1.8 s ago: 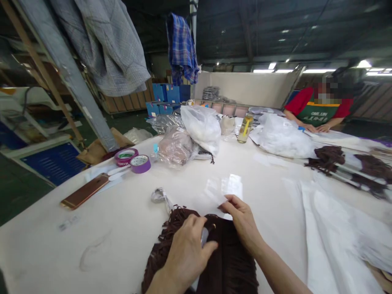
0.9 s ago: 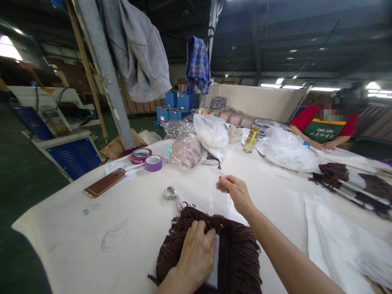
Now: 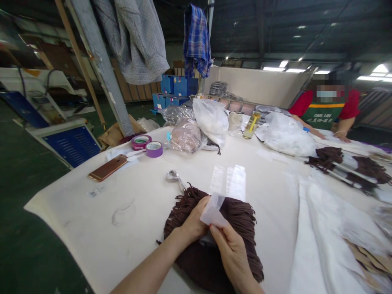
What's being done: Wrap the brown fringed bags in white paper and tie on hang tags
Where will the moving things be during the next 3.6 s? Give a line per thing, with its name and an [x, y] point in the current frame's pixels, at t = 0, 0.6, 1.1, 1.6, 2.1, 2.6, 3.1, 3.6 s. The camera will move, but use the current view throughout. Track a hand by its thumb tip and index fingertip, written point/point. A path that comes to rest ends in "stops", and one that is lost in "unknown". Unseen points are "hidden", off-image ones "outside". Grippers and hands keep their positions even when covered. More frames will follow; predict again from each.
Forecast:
translucent white paper strip: [213, 210] [211, 226] [209, 232] [210, 230] [213, 229] [212, 229] [212, 229] [213, 226]
left hand: [213, 211]/[219, 208] [200, 247]/[215, 239] [204, 289]/[216, 251] [201, 274]/[214, 242] [201, 268]/[216, 253] [196, 282]/[213, 257] [194, 274]/[214, 254] [201, 268]/[214, 255]
right hand: [211, 228]/[206, 224] [213, 256]/[201, 252] outside outside/[201, 293] outside outside outside outside

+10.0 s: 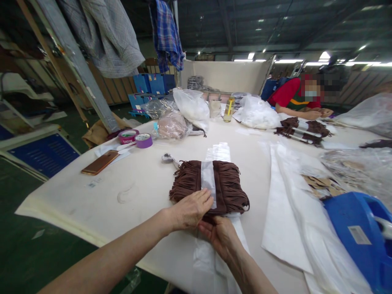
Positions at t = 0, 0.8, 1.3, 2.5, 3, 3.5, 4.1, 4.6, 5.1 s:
left hand: [203, 215]/[213, 201] [200, 216]/[213, 202] [202, 216]/[214, 203] [200, 224]/[214, 205] [211, 221]/[214, 208] [208, 216]/[213, 207] [205, 215]/[197, 190] [204, 210]/[209, 200] [212, 217]/[212, 207]
right hand: [205, 212]/[203, 209] [221, 240]/[214, 227] [223, 230]/[215, 223] [223, 230]/[213, 228] [216, 238]/[210, 240] unknown

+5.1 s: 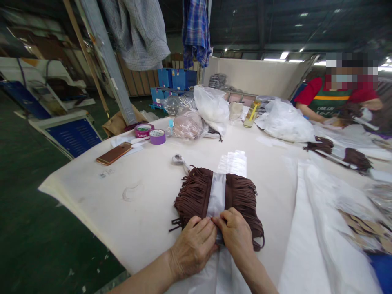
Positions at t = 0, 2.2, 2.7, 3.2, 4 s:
translucent white paper strip: [217, 201] [215, 205] [218, 191] [217, 207] [215, 208]
left hand: [218, 244]/[219, 230] [215, 242]/[219, 227] [216, 243]/[218, 227] [215, 242]/[218, 228] [197, 192]/[194, 189]

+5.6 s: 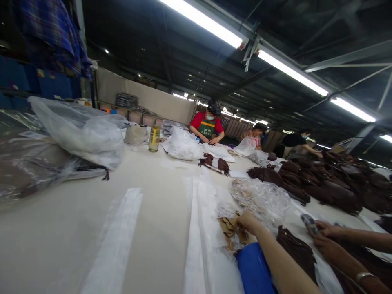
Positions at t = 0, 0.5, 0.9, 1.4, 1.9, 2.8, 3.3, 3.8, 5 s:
brown cardboard hang tag with string: hidden [246, 218] [257, 264] outside hidden hidden hidden hidden hidden
right hand: [232, 208]/[234, 206] [261, 186]/[256, 188] [264, 213]/[265, 216] outside unknown

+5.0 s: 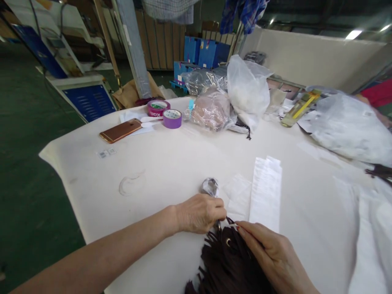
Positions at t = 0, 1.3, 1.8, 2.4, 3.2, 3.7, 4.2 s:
brown fringed bag: [233, 265] [227, 261] [224, 264] [226, 262] [225, 266] [221, 267] [220, 268]
brown cardboard hang tag with string: hidden hidden [244, 257] [244, 249] [238, 240] [237, 241] [237, 244]
left hand: [213, 217]/[219, 223] [210, 218]/[221, 223] [214, 220]/[217, 225] [215, 215]/[218, 220] [227, 216]/[226, 217] [225, 219]/[217, 220] [223, 215]/[219, 220]

